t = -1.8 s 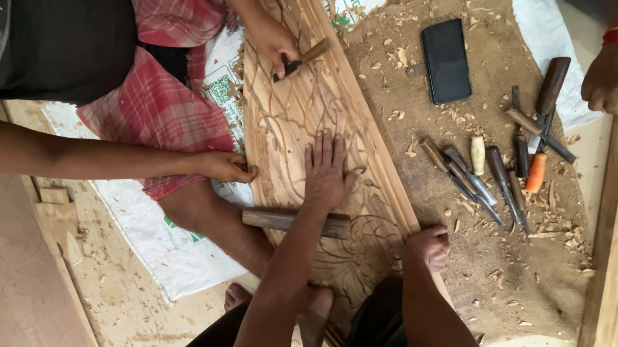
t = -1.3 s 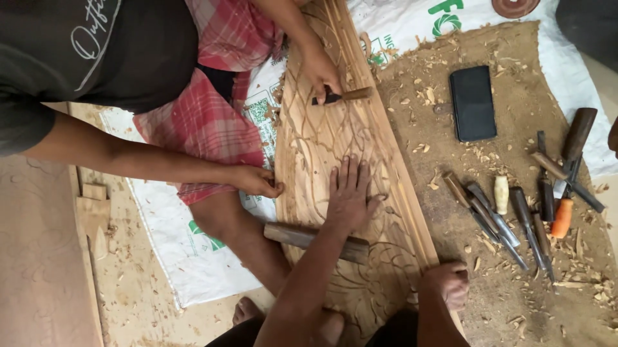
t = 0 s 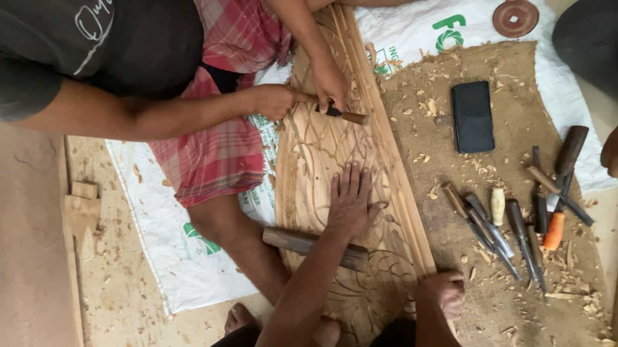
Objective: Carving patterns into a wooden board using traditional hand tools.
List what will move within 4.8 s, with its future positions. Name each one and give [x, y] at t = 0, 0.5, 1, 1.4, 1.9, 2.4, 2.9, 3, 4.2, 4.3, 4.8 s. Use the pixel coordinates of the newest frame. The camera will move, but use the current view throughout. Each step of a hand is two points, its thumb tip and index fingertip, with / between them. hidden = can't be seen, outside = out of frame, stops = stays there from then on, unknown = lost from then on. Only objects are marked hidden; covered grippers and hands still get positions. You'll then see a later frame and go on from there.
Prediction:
left hand: [382, 204]/[365, 169] [379, 205]/[363, 168] [381, 205]/[365, 169] [379, 206]/[365, 169] [380, 205]/[365, 169] [345, 152]/[330, 128] [319, 126]/[321, 109] [314, 123]/[322, 111] [322, 123]/[324, 134] [322, 124]/[325, 134] [336, 130]/[332, 117]

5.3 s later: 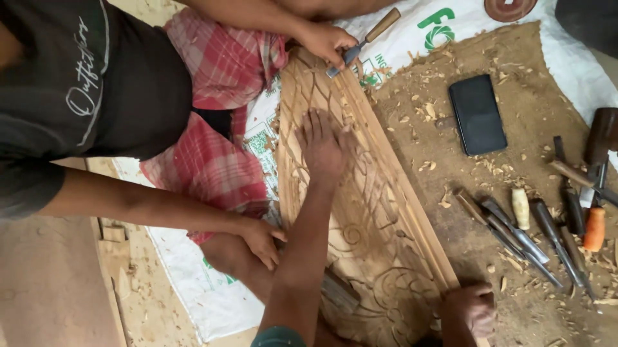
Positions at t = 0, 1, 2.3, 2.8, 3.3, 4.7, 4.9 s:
left hand: [345, 131]/[320, 110] [393, 336]/[394, 315] outside unknown
right hand: [491, 286]/[476, 302] [480, 270]/[473, 284] [426, 346]/[443, 333] [437, 338]/[447, 329] [432, 324]/[446, 316] [432, 256]/[451, 253] [432, 254]/[451, 252]

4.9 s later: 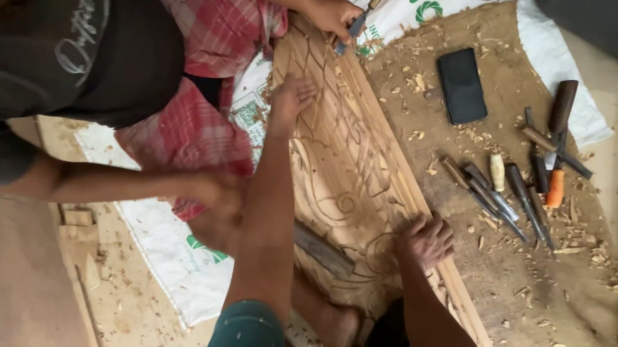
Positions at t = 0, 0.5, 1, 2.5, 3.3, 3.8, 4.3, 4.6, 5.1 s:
left hand: [295, 76]/[311, 84] [282, 101]/[305, 104] [286, 74]/[312, 75] outside outside unknown
right hand: [424, 212]/[438, 212] [424, 211]/[440, 210] [423, 213]/[438, 213] [398, 221]/[428, 209] outside outside outside unknown

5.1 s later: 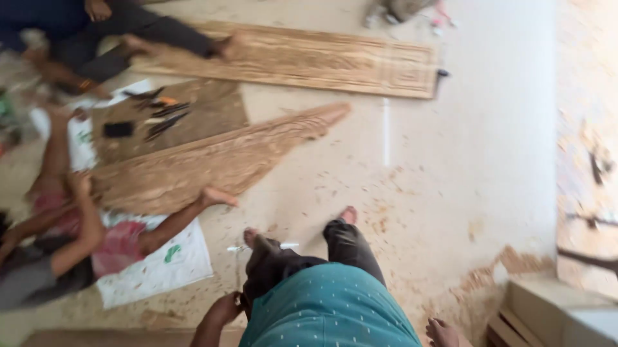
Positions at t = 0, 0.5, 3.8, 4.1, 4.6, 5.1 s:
left hand: [247, 301]/[244, 291] [322, 226]/[320, 226] outside outside outside outside
right hand: [427, 315]/[427, 316] [464, 251]/[459, 251] outside outside outside outside

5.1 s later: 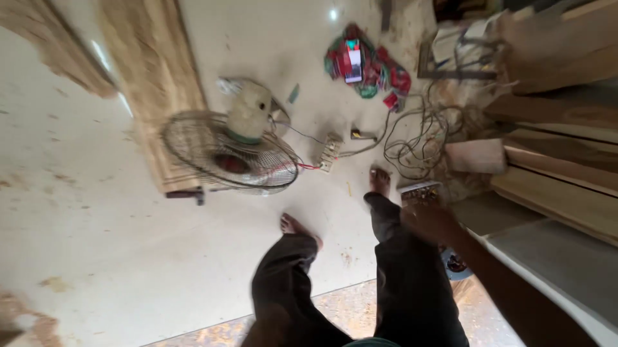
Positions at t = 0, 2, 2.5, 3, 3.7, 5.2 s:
red and green plaid cloth: [369, 67] [366, 66] [340, 59] [338, 72] stops
smartphone with lit screen: [353, 61] [353, 61] [331, 46] hidden hidden hidden
beige power strip: [330, 153] [330, 153] [330, 153] [330, 153] [333, 144] [336, 142]
white plug with blue wire: [332, 146] [332, 146] [332, 146] [332, 146] [335, 140] [331, 124]
right hand: [403, 227]/[408, 227] [377, 90]/[385, 63] [341, 62]/[349, 49] [354, 99]/[354, 95] [338, 139]/[333, 135] [334, 124]/[330, 120]

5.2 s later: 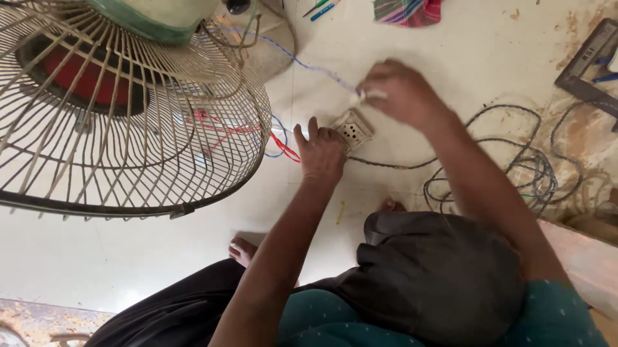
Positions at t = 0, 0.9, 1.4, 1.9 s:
beige power strip: [349, 133] [333, 161] [350, 176] [527, 142]
white plug with blue wire: [358, 96] [365, 38] stops
red wire with plug: [284, 147] [307, 197] [339, 214] [446, 139]
left hand: [340, 154]/[331, 136] [301, 200]/[297, 199] [328, 216]/[327, 209] [407, 206]/[416, 166]
right hand: [364, 100]/[361, 88] [357, 150]/[337, 127] [354, 151]/[339, 144] [500, 172]/[561, 145]

